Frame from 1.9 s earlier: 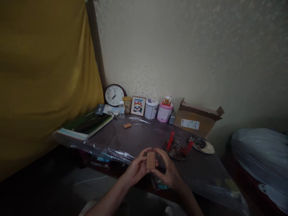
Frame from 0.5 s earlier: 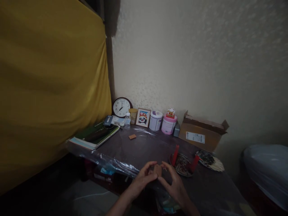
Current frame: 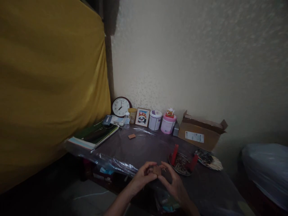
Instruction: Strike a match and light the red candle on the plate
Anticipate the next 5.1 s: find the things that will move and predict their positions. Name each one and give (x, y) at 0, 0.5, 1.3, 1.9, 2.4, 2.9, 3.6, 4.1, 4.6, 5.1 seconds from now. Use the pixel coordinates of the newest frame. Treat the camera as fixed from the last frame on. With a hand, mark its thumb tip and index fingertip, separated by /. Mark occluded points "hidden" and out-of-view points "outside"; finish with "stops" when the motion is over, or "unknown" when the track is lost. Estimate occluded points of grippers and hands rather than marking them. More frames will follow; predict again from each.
brown cardboard matchbook: (157, 171) (155, 167) (158, 166) (154, 181) (160, 187) (160, 189) (160, 188) (159, 187) stops
wooden matchstick: (164, 170) (171, 157) (171, 164) (175, 173) hidden hidden hidden (166, 187) (176, 197) (175, 181)
left hand: (156, 176)/(158, 164) (154, 171)/(155, 164) (155, 168)/(156, 163) (148, 186)/(151, 179) (157, 195)/(158, 185) (159, 198)/(158, 185) (158, 195)/(158, 184) (157, 194)/(157, 185) (157, 190)/(158, 183) (156, 191)/(157, 183)
right hand: (160, 175)/(161, 163) (170, 165)/(169, 161) (174, 164)/(172, 163) (182, 176)/(178, 172) (173, 195)/(167, 187) (172, 197)/(167, 189) (171, 196)/(167, 189) (174, 196)/(169, 190) (179, 200)/(172, 196) (180, 186)/(177, 184)

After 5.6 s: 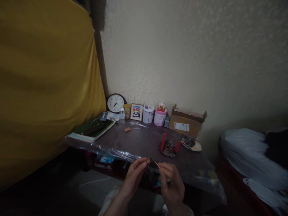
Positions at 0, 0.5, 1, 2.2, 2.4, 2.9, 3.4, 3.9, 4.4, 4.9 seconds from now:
brown cardboard matchbook: (148, 161) (145, 162) (137, 167) (140, 159) (143, 149) (147, 139) (145, 139) (147, 142) stops
wooden matchstick: (157, 164) (166, 152) (167, 151) (168, 143) (168, 141) (169, 132) stops
left hand: (146, 162)/(147, 159) (142, 165)/(144, 161) (131, 170)/(134, 166) (134, 161)/(137, 158) (139, 151)/(141, 148) (145, 139)/(146, 138) (143, 141)/(144, 139) (144, 143)/(145, 141) stops
right hand: (158, 167)/(155, 165) (171, 154)/(169, 154) (173, 152)/(171, 152) (172, 145)/(170, 145) (172, 142)/(171, 142) (173, 133)/(172, 134) (173, 134)/(173, 135) (172, 135)/(172, 136) unknown

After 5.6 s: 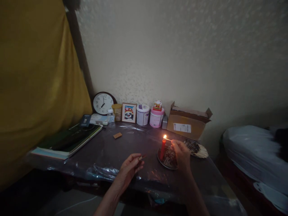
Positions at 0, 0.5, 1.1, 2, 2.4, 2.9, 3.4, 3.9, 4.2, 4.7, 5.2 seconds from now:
brown cardboard matchbook: (141, 157) (142, 157) (142, 158) (132, 152) (129, 151) (128, 152) (129, 152) (131, 154) (133, 154) (134, 154) (137, 159)
wooden matchstick: (168, 140) (167, 140) (168, 141) (163, 149) (168, 158) (157, 157) (174, 165) (207, 159) (201, 157) (195, 155) hidden
left hand: (138, 159)/(140, 156) (137, 159)/(140, 156) (138, 159)/(140, 156) (127, 155)/(130, 152) (124, 155)/(126, 152) (123, 155)/(125, 152) (124, 156)/(126, 153) (127, 157)/(129, 153) (128, 157)/(130, 154) (130, 157)/(132, 153) (134, 161)/(136, 158)
right hand: (173, 142)/(171, 143) (172, 142)/(171, 143) (173, 142)/(171, 144) (171, 149)/(171, 154) (166, 158)/(167, 165) (162, 164)/(164, 169) (178, 164)/(180, 164) (212, 161)/(211, 162) (206, 157)/(205, 158) (199, 154)/(198, 157) (196, 156)/(194, 157)

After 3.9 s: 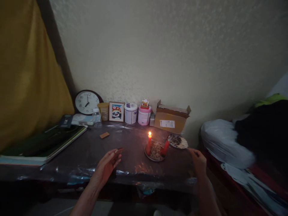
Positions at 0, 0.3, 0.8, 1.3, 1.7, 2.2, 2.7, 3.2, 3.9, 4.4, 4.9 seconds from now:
brown cardboard matchbook: (119, 150) (121, 150) (122, 150) (124, 155) (133, 167) (134, 169) (134, 171) (134, 171) (134, 172) stops
wooden matchstick: (186, 148) (182, 147) (178, 146) hidden hidden hidden hidden hidden hidden hidden hidden
left hand: (114, 153)/(116, 150) (115, 154)/(118, 150) (118, 153)/(120, 150) (122, 157)/(124, 153) (131, 171)/(133, 163) (133, 174)/(134, 166) (134, 176)/(135, 166) (134, 177)/(135, 167) (135, 178)/(136, 167) stops
right hand: (190, 149)/(189, 150) (185, 146)/(185, 148) (180, 145)/(179, 147) (176, 146)/(175, 147) (138, 173)/(137, 167) (137, 175)/(137, 166) (136, 175)/(136, 168) (136, 175)/(136, 167) (136, 176)/(136, 168) (137, 178)/(136, 168) (137, 179)/(136, 169)

